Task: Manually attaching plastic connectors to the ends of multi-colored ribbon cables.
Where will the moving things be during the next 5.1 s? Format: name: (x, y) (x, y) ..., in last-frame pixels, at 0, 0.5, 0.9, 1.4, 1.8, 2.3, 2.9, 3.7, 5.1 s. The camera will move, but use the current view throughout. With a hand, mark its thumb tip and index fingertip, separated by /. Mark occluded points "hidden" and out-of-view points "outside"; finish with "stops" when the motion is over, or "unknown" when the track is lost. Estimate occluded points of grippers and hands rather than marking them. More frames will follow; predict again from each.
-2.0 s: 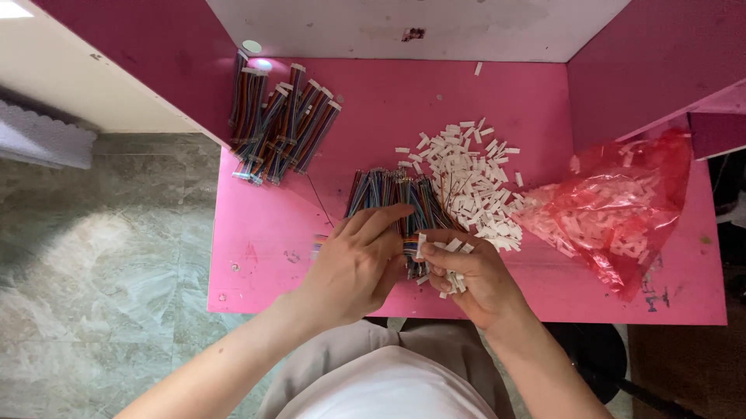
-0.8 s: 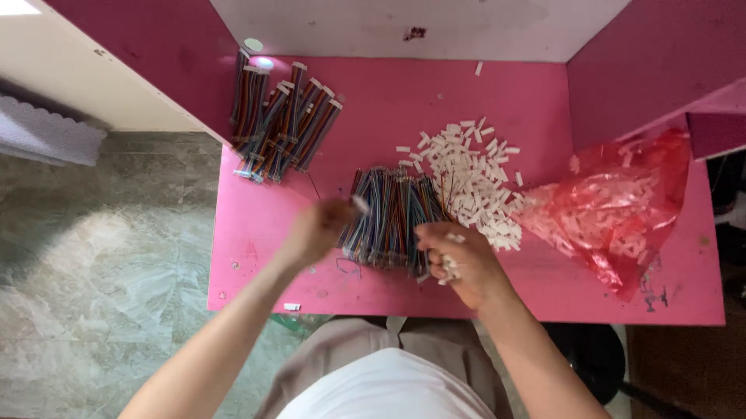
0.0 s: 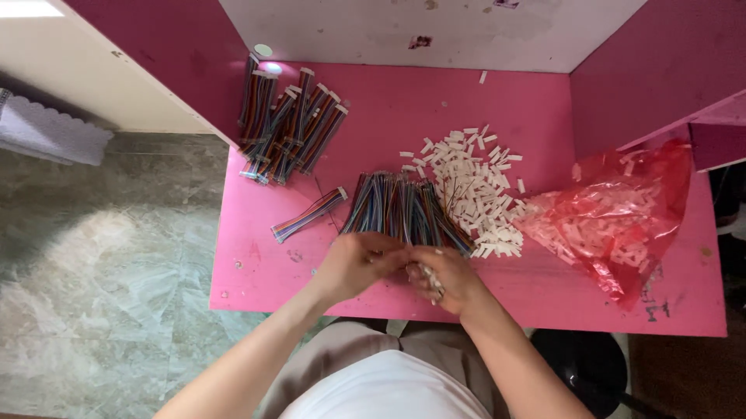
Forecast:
multi-colored ribbon cable: (394, 221) (390, 209) (381, 240) (377, 288) (371, 276) (370, 282) (363, 277) (369, 288) (354, 275)
handful of white plastic connectors: (431, 279) (445, 289) (445, 300) (459, 262) (459, 265) (452, 265) (448, 265) (444, 277) (471, 284)
white plastic connector: hidden hidden hidden hidden hidden hidden (439, 252) (422, 258) (428, 264)
left hand: (402, 255)/(398, 255) (410, 252)/(422, 250) (368, 187)/(385, 183) (418, 250)/(416, 255) (417, 243)/(419, 248) (408, 247)/(412, 246) (403, 244)/(410, 246) (405, 263)/(410, 265) (410, 276)/(411, 279)
right hand: (409, 246)/(410, 264) (412, 275)/(410, 288) (404, 303)/(406, 317) (428, 217)/(430, 253) (435, 220)/(424, 229) (424, 238)/(417, 235) (434, 222)/(417, 234) (433, 247)/(419, 237) (442, 268)/(428, 252)

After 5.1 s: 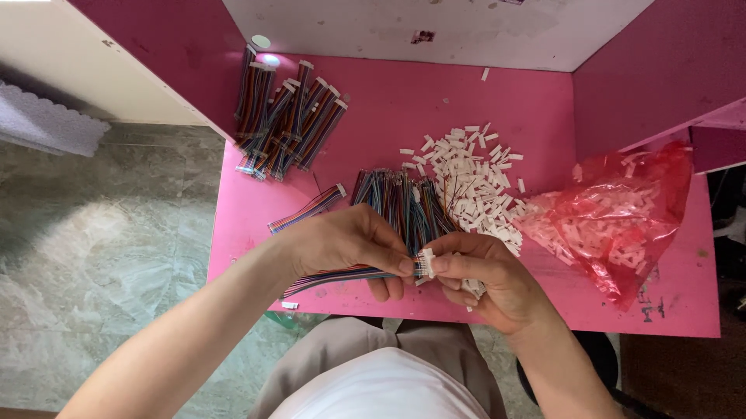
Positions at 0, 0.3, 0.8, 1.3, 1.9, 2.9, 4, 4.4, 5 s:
multi-colored ribbon cable: (352, 274) (352, 274) (353, 275) (352, 280) (351, 270) (364, 263) (299, 191) stops
multi-colored ribbon cable: hidden hidden hidden hidden hidden hidden hidden (396, 227) (390, 210)
handful of white plastic connectors: (471, 284) (472, 287) (470, 282) (464, 270) (446, 274) (453, 286) (463, 278) (414, 292) (427, 296)
white plastic connector: (428, 263) (428, 267) (425, 265) (420, 266) (408, 272) (416, 258) (339, 191) stops
left hand: (410, 275)/(410, 278) (411, 278)/(411, 280) (406, 277)/(408, 277) (404, 278)/(404, 280) (392, 278)/(397, 289) (403, 269)/(401, 273) (375, 251)/(360, 249) (390, 264)/(373, 272) (409, 254)/(407, 263)
right hand: (442, 268)/(428, 251) (444, 271)/(430, 256) (436, 269)/(426, 257) (426, 267)/(422, 259) (416, 277)/(410, 270) (421, 263)/(416, 253) (445, 244)/(437, 238) (400, 262)/(397, 271) (401, 266)/(409, 289)

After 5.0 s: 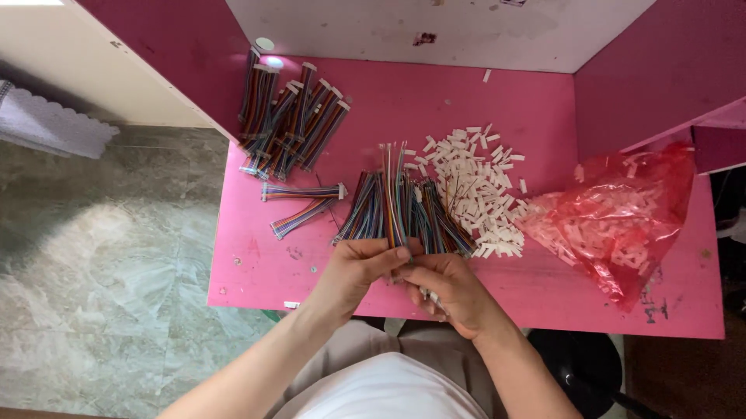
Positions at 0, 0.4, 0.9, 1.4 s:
multi-colored ribbon cable: (394, 212) (389, 250) (388, 294) (392, 295)
handful of white plastic connectors: (430, 298) (431, 328) (462, 274) (462, 280)
left hand: (412, 256)/(410, 264) (385, 201)/(400, 195) (425, 261)/(423, 263) (425, 261)/(427, 263)
right hand: (405, 268)/(412, 291) (401, 303)/(400, 314) (439, 234)/(424, 232) (440, 233)/(426, 230)

